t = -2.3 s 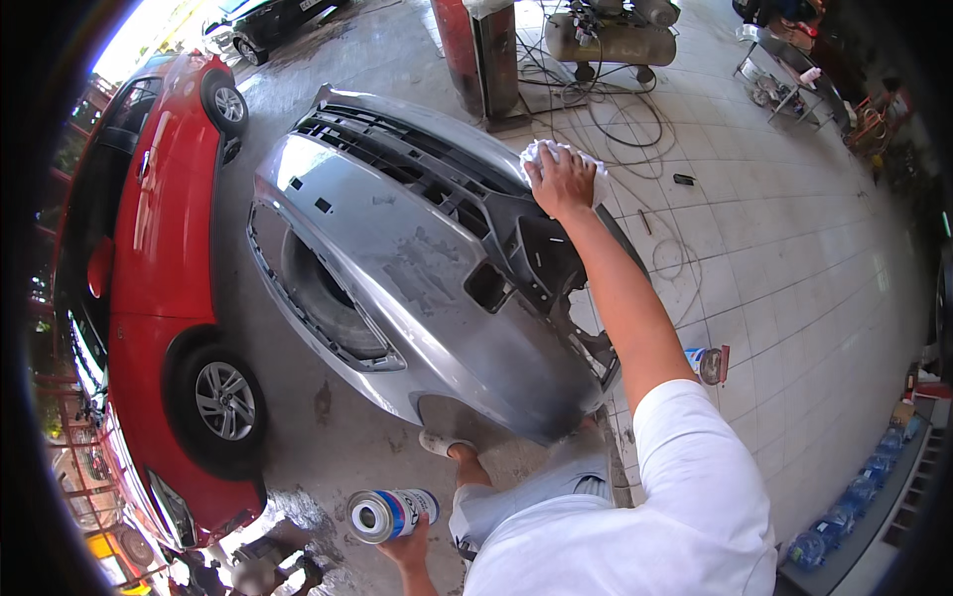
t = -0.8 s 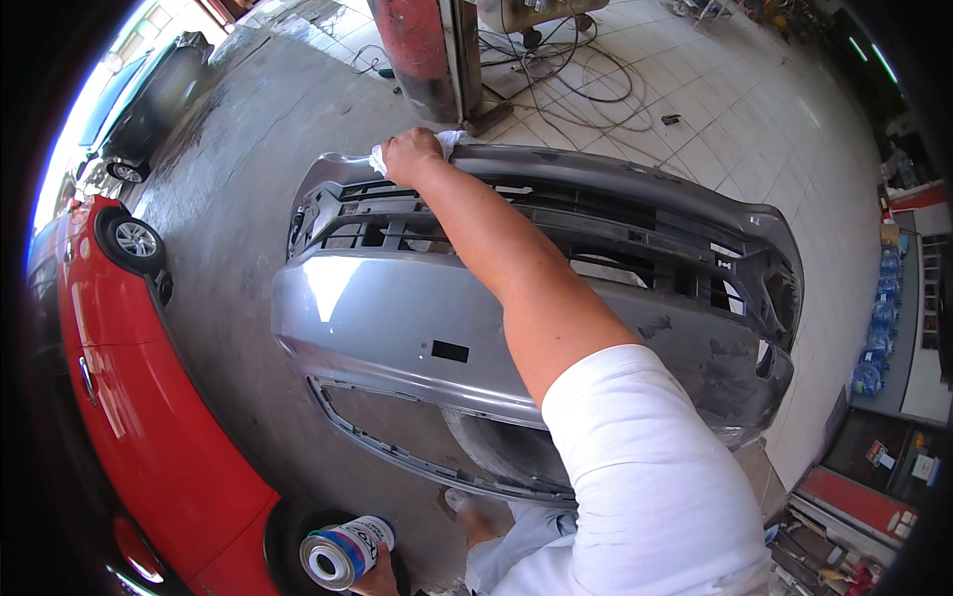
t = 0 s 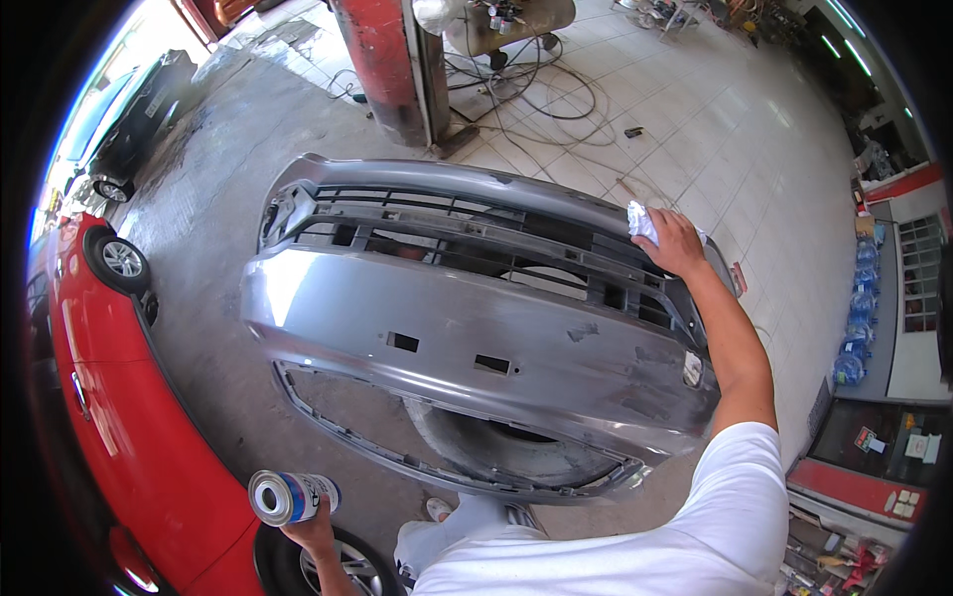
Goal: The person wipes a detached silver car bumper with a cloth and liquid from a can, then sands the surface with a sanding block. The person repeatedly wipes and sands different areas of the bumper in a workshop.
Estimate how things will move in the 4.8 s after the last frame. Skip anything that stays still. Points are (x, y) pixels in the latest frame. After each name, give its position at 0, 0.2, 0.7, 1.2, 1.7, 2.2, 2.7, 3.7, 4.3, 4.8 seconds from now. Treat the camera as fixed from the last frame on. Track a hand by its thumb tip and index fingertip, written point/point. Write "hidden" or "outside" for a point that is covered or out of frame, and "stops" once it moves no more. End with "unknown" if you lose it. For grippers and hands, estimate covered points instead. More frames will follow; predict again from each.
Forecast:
white wiping cloth: (645, 225) (546, 191) (330, 165) (296, 324) (366, 325) (269, 419) (300, 373) (479, 399) (583, 406) (605, 423)
blue and white degreaser can: (293, 496) (283, 503) (231, 473) (209, 466) (213, 459) (213, 453) (220, 468) (175, 418) (185, 415) (175, 421)
left hand: (318, 499)/(279, 489) (308, 504)/(269, 498) (257, 478)/(222, 469) (228, 470)/(200, 460) (232, 465)/(204, 451) (234, 459)/(207, 443) (240, 474)/(214, 459) (191, 418)/(165, 404) (206, 417)/(173, 403) (196, 425)/(169, 414)
right hand: (635, 239)/(647, 211) (540, 209)/(553, 180) (324, 175)/(328, 152) (297, 353)/(287, 332) (360, 363)/(347, 325) (263, 411)/(273, 371) (271, 352)/(288, 303) (535, 389)/(511, 366) (632, 387)/(613, 367) (644, 397)/(629, 380)

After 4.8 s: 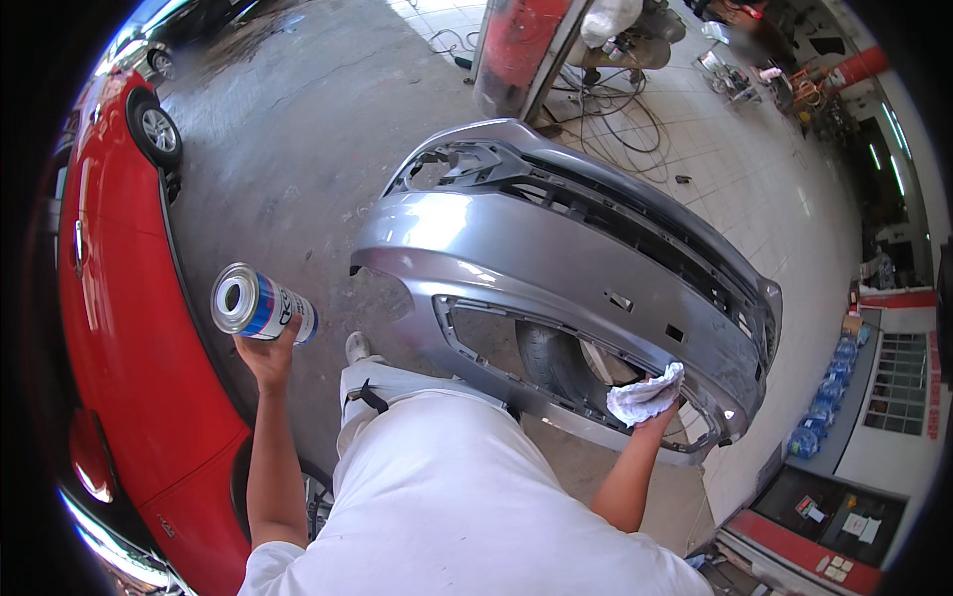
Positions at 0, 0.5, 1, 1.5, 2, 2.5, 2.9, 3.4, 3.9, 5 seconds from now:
white wiping cloth: (646, 396) (633, 378) (470, 226) (440, 233) (407, 231) (448, 150) (455, 162) (479, 161) (483, 158) (487, 87)
blue and white degreaser can: (262, 305) (218, 297) (202, 283) (186, 248) (207, 172) (227, 128) (267, 98) (302, 62) (383, 9) (584, 43)
left hand: (294, 315)/(254, 296) (241, 306)/(218, 289) (220, 290)/(199, 274) (202, 256)/(187, 238) (219, 185)/(212, 163) (236, 141)/(234, 123) (273, 116)/(275, 93) (303, 79)/(309, 57) (374, 24)/(393, 5) (563, 47)/(600, 48)
right hand: (680, 382)/(670, 368) (669, 366)/(643, 347) (467, 250)/(461, 217) (425, 264)/(421, 239) (392, 252)/(392, 242) (424, 164)/(440, 157) (431, 167)/(446, 157) (453, 157)/(480, 156) (471, 148)/(484, 151) (477, 87)/(502, 120)

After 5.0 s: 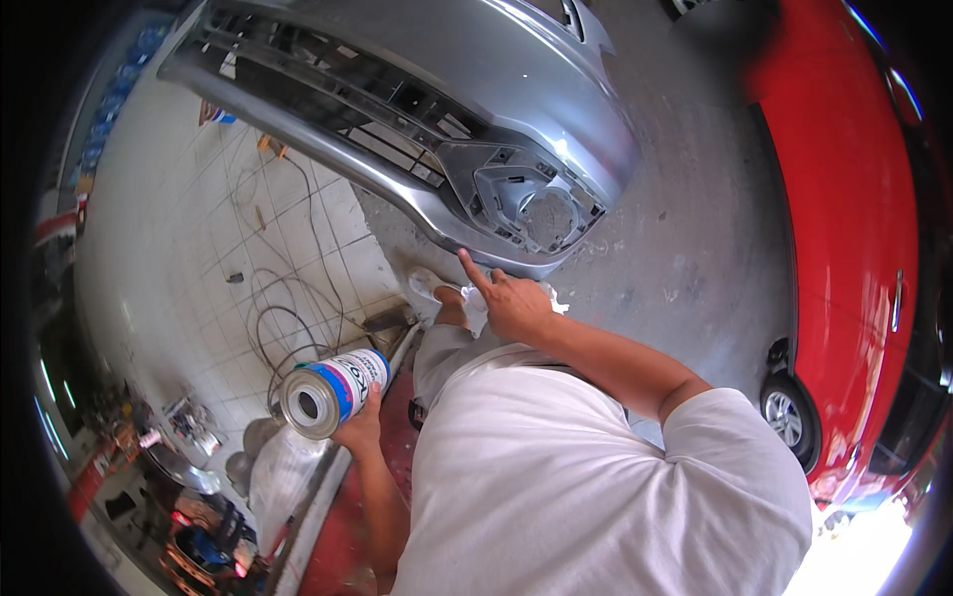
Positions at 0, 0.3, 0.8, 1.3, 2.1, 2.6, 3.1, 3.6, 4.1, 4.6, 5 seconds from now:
white wiping cloth: (484, 308) (499, 302) (373, 261) (180, 238) (155, 192) (154, 259) (183, 353) (227, 373) (185, 355) (101, 285) (107, 199)
blue and white degreaser can: (335, 390) (267, 315) (223, 289) (206, 295) (168, 232) (165, 281) (194, 358) (232, 375) (194, 354) (114, 291) (116, 216)
dark sanding block: (234, 277) (234, 277) (234, 277) (234, 277) (234, 277) (234, 277) (234, 277) (238, 279) (189, 338) (127, 298) (155, 201)
left hand: (365, 385)/(313, 382) (299, 320)/(256, 301) (253, 303)/(221, 275) (224, 306)/(198, 269) (179, 232)/(170, 225) (174, 274)/(163, 278) (200, 349)/(194, 360) (233, 367)/(232, 381) (193, 345)/(195, 358) (118, 284)/(113, 285) (122, 214)/(115, 206)
right hand: (497, 310)/(471, 248) (454, 299)/(477, 236) (370, 262)/(382, 224) (183, 232)/(180, 217) (152, 159)/(154, 164) (245, 159)/(250, 164) (249, 288)/(252, 287) (247, 285)/(249, 277) (199, 342)/(208, 342) (124, 309)/(124, 296) (150, 204)/(154, 182)

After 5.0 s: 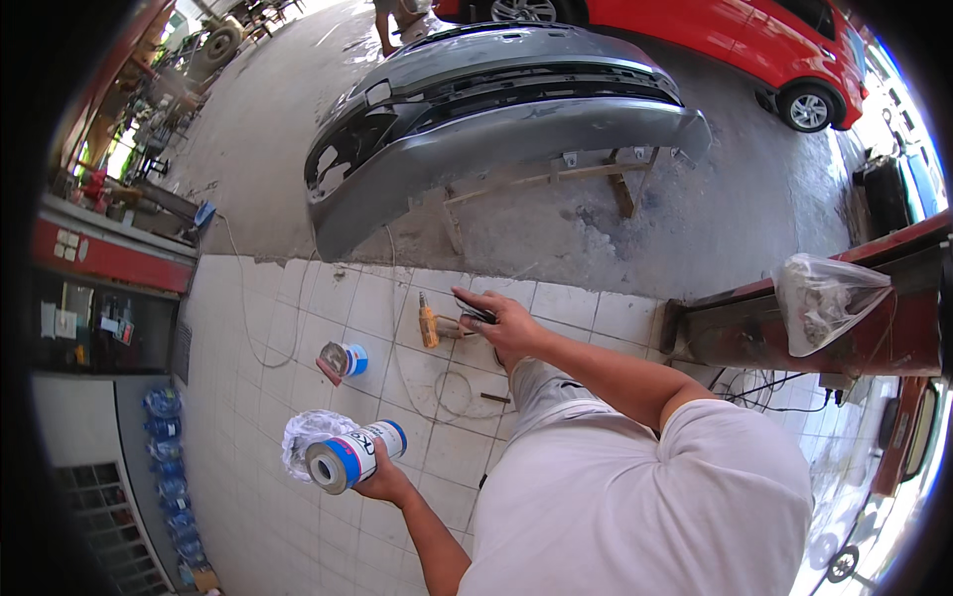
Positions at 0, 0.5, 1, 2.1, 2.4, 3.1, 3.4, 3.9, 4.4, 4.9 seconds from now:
white wiping cloth: (314, 441) (247, 286) (249, 199) (262, 157) (264, 155) stops
blue and white degreaser can: (354, 454) (270, 320) (251, 239) (250, 197) stops
dark sanding block: (476, 310) (422, 201) (405, 165) (388, 178) (383, 174) (396, 158) (407, 155) (385, 165) (390, 157) (391, 156)
left hand: (372, 438)/(338, 448) (293, 312)/(261, 310) (269, 249)/(248, 228) (264, 212)/(256, 184) (264, 211)/(256, 182) (261, 212)/(256, 183) (260, 214)/(256, 185) (261, 209)/(257, 182) (261, 214)/(255, 185) (261, 218)/(254, 189)
right hand: (467, 324)/(454, 291) (414, 215)/(418, 182) (402, 177)/(419, 153) (399, 175)/(418, 164) (388, 178)/(406, 162) (387, 166)/(406, 153) (405, 158)/(426, 149) (380, 170)/(401, 159) (377, 162)/(398, 153) (380, 159)/(400, 151)

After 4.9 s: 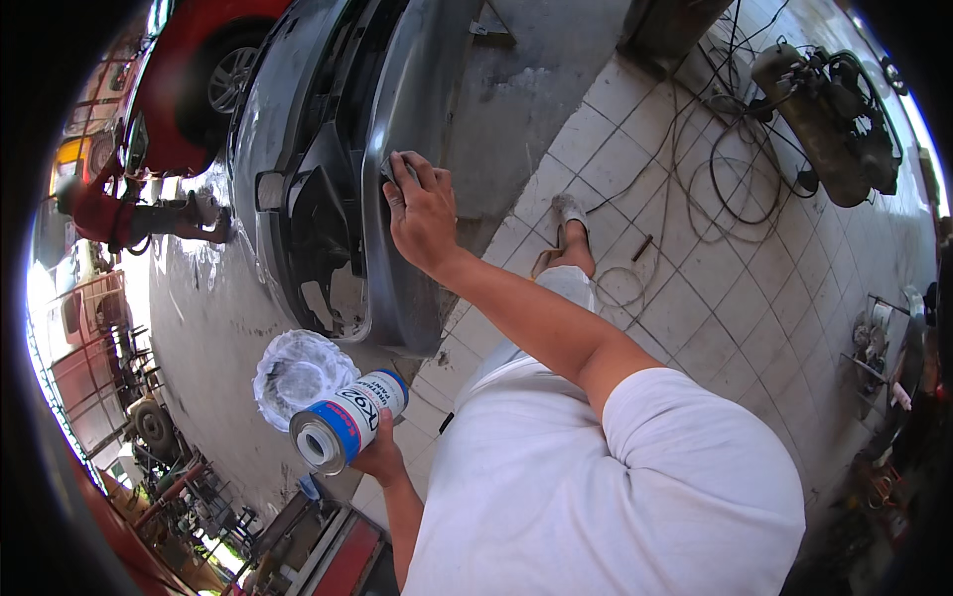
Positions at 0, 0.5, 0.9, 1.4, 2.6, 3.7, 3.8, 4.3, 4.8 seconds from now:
white wiping cloth: (304, 378) (308, 385) (310, 387) (310, 386) (352, 362) (427, 75) (380, 99) (417, 270) (541, 109)
blue and white degreaser can: (348, 420) (355, 425) (358, 425) (360, 423) (400, 420) (439, 415) (437, 416) (431, 395) (458, 244)
dark sanding block: (398, 174) (385, 172) (380, 179) (385, 188) (472, 272) (453, 64) (410, 109) (440, 264) (593, 108)
left hand: (379, 412)/(333, 411) (384, 414)/(339, 413) (388, 415)/(341, 414) (391, 411)/(344, 410) (442, 423)/(399, 406) (477, 418)/(438, 406) (476, 417)/(437, 406) (472, 401)/(428, 383) (512, 256)/(456, 216)
right hand: (387, 200)/(391, 168) (378, 194)/(381, 163) (377, 202)/(375, 166) (380, 201)/(379, 169) (449, 247)/(440, 218) (438, 90)/(434, 44) (406, 129)/(387, 86) (455, 274)/(415, 259) (566, 105)/(545, 79)

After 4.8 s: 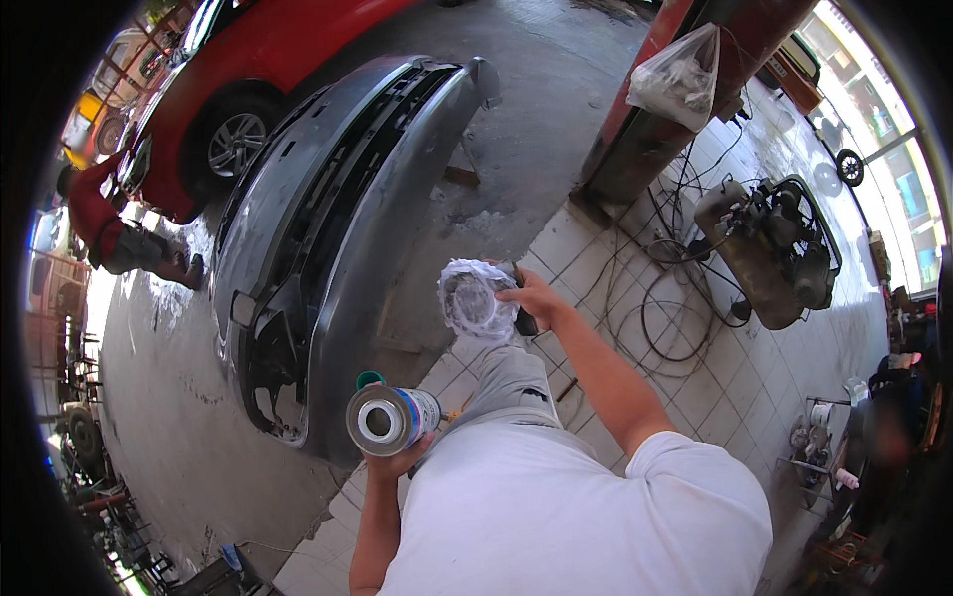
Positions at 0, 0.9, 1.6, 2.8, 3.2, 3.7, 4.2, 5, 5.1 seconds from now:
white wiping cloth: (478, 299) (473, 109) (430, 23) (428, 31) (433, 32) (430, 35) (436, 31) stops
blue and white degreaser can: (393, 419) (455, 141) (428, 44) (426, 50) (433, 50) (433, 54) (435, 48) stops
dark sanding block: (523, 302) (538, 117) (478, 76) (477, 79) (481, 72) (479, 78) stops
left hand: (434, 433)/(394, 396) (484, 165)/(466, 133) (444, 50)/(416, 34) (439, 57)/(414, 44) (445, 57)/(421, 42) (448, 62)/(420, 47) (448, 55)/(423, 41) (446, 47)/(421, 32) (445, 47)/(419, 32)
right hand: (500, 299)/(487, 268) (530, 103)/(523, 104) (468, 79)/(485, 69) stops

